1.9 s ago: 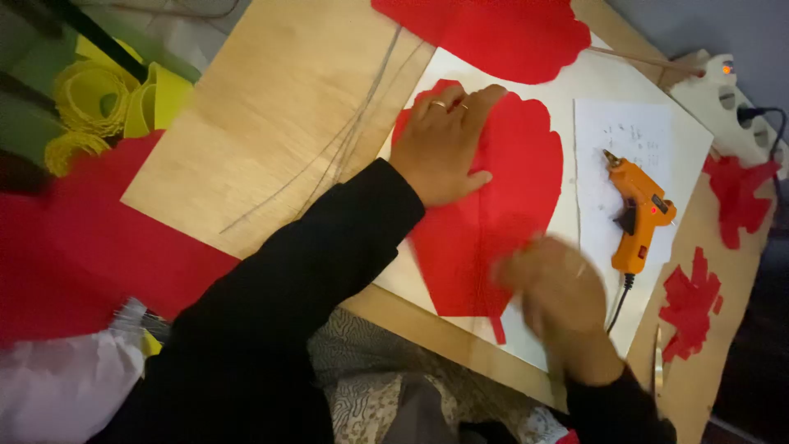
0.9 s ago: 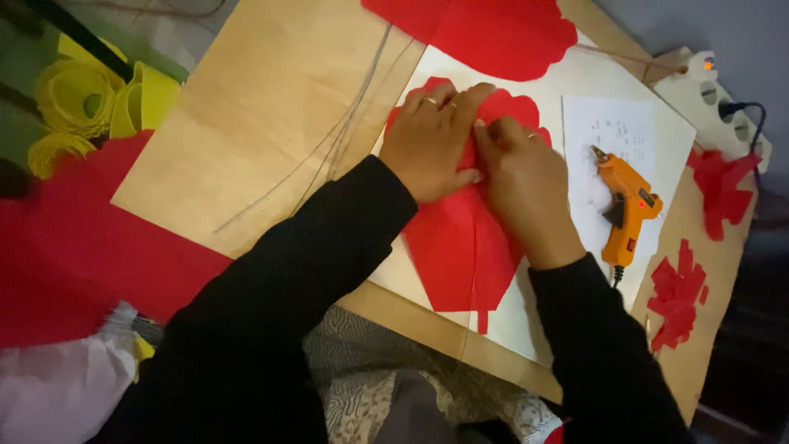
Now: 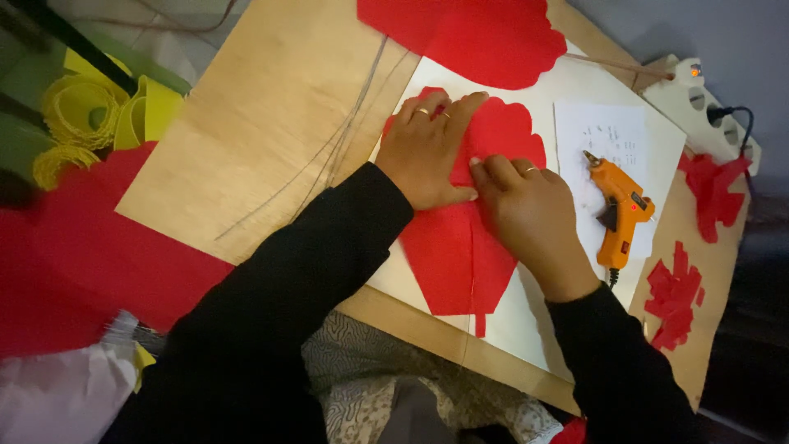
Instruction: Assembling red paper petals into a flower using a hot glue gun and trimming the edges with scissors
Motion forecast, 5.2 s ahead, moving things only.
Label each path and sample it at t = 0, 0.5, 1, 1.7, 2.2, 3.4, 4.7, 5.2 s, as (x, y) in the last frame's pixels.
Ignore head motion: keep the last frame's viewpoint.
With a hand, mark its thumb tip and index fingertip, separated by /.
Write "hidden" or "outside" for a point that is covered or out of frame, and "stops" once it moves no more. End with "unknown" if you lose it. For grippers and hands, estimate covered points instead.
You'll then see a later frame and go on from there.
orange hot glue gun: (624, 201) (624, 201) (624, 201) (624, 201) (624, 201) (610, 224) (542, 212) (548, 212)
narrow red paper strip: (477, 227) (477, 225) (477, 218) (502, 211) (483, 108) stops
left hand: (475, 194)/(482, 100) (473, 199)/(480, 101) (460, 213)/(489, 136) (466, 215)/(481, 175) (463, 213)/(493, 169) (483, 221)/(487, 149) stops
right hand: (486, 190)/(478, 173) (488, 192)/(476, 164) (518, 223)/(510, 206) (518, 207)/(510, 192) (589, 106)/(580, 108) (578, 263)/(579, 234) (541, 228)/(529, 282) (545, 230)/(525, 260)

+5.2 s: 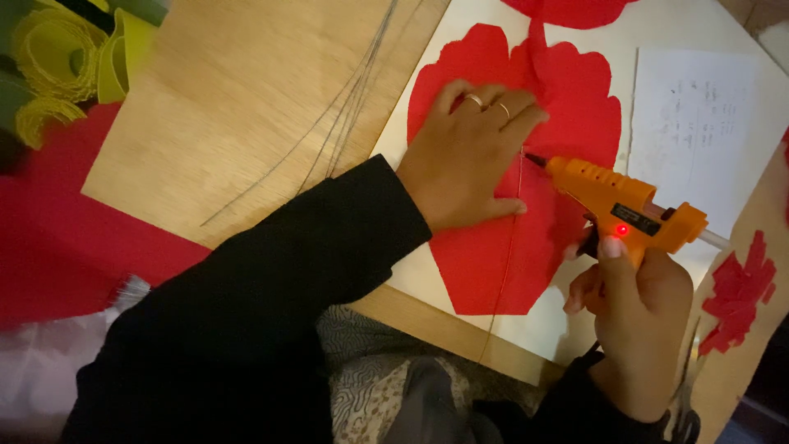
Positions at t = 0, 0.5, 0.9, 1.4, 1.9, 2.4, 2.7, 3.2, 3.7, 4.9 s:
orange hot glue gun: (620, 213) (613, 212) (614, 222) (613, 228) (613, 229) (612, 228) (617, 233) (618, 234) (619, 238) (613, 251)
left hand: (523, 212)/(542, 111) (523, 210)/(539, 114) (526, 216)/(541, 115) (525, 218)/(541, 115) (523, 222)/(540, 116) (521, 221)/(540, 116) (522, 223)/(540, 112) (522, 226)/(543, 110) (523, 226)/(542, 107) (520, 235)/(542, 112)
right hand: (610, 232)/(575, 262) (604, 233)/(581, 270) (603, 242)/(573, 317) (601, 245)/(568, 275) (603, 250)/(572, 291) (603, 247)/(572, 276) (607, 251)/(574, 280) (607, 253)/(571, 291) (607, 256)/(571, 299) (603, 271)/(570, 304)

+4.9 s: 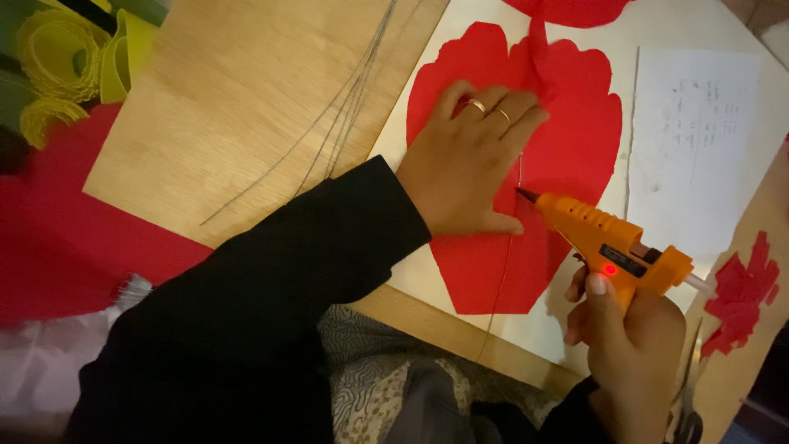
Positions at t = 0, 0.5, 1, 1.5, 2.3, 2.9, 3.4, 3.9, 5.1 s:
orange hot glue gun: (609, 250) (613, 260) (615, 263) (610, 269) (610, 276) (617, 285) (612, 286) (607, 286) (611, 294)
left hand: (520, 235)/(541, 111) (521, 240)/(539, 105) (521, 241)/(540, 105) (516, 250)/(539, 106) (516, 249)/(540, 107) (516, 256)/(540, 108) (514, 262)/(544, 111) (514, 261)/(556, 125) (515, 263)/(560, 125)
right hand: (602, 271)/(569, 304) (604, 281)/(573, 315) (602, 284)/(574, 321) (596, 291)/(571, 339) (596, 300)/(572, 338) (604, 300)/(575, 352) (597, 302)/(574, 361) (595, 307)/(574, 339) (597, 313)/(576, 344)

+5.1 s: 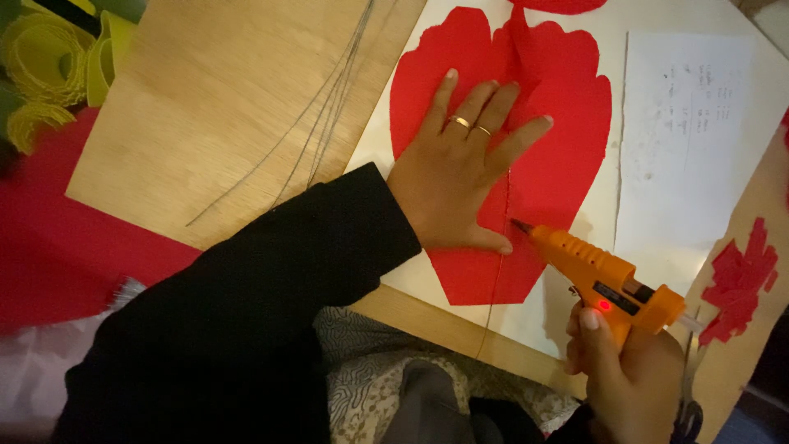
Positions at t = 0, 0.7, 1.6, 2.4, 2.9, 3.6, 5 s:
orange hot glue gun: (605, 286) (619, 289) (699, 212) stops
narrow red paper strip: (521, 43) (521, 43) (531, 57) (517, 185) stops
left hand: (508, 257)/(549, 115) (509, 258)/(551, 115) (499, 238)/(543, 86) (478, 222)/(519, 126) (481, 212)/(517, 121) (509, 231)/(521, 122) (506, 232)/(530, 96)
right hand: (591, 306)/(571, 337) (607, 304)/(579, 317) (530, 134)/(542, 104) (519, 238)/(521, 232) (498, 256)/(507, 255) (560, 256)/(532, 192) (484, 208)/(497, 142)

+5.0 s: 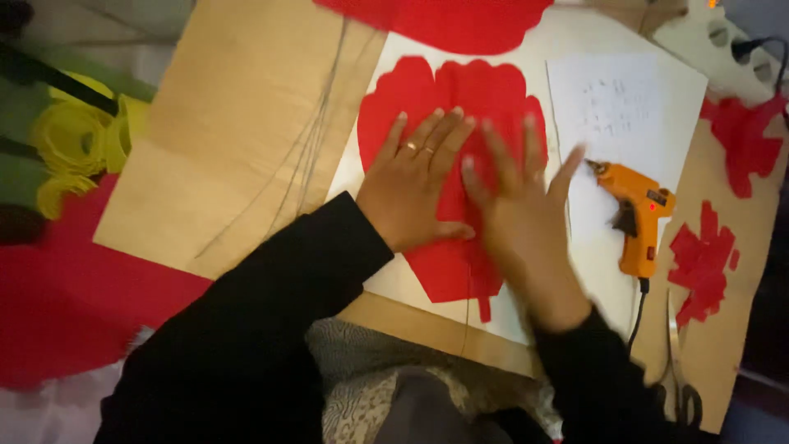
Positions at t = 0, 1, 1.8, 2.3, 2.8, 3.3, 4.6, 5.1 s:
orange hot glue gun: (641, 202) (641, 202) (641, 202) (641, 202) (641, 202) (641, 202) (578, 286) (565, 275)
narrow red paper strip: (472, 197) (470, 233) (487, 186) (464, 170) stops
red paper petal with wire stem: (454, 176) (467, 220) (468, 222) (469, 187) stops
left hand: (473, 236)/(469, 121) (471, 307)/(481, 261) (485, 320)/(490, 264) (487, 276)/(493, 224) (494, 284)/(496, 226) (497, 296)/(495, 226) (485, 298)/(486, 225) (485, 299)/(483, 227)
right hand: (444, 213)/(447, 158) (484, 359)/(479, 343) (520, 185)/(528, 152) (476, 357)/(492, 329) (486, 350)/(487, 321) (666, 265)/(684, 253) (569, 334)/(553, 312) (553, 322)/(540, 309)

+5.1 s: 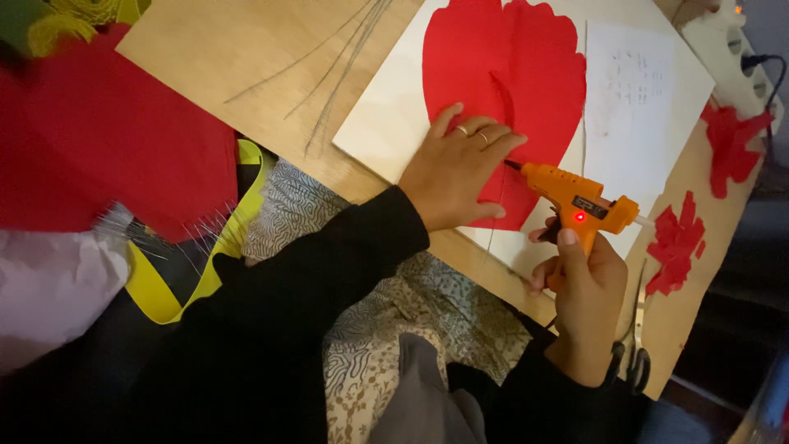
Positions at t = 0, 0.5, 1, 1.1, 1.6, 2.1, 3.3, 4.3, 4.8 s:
orange hot glue gun: (579, 203) (580, 208) (579, 212) (582, 213) (584, 219) (582, 220) (581, 227) (580, 234) (580, 238)
right hand: (571, 229)/(554, 227) (569, 232)/(554, 231) (571, 237)/(556, 235) (570, 237)/(557, 236) (570, 246)/(556, 247) (567, 245)/(556, 248) (567, 251)/(554, 254) (565, 255)/(555, 265) (566, 260)/(555, 274)

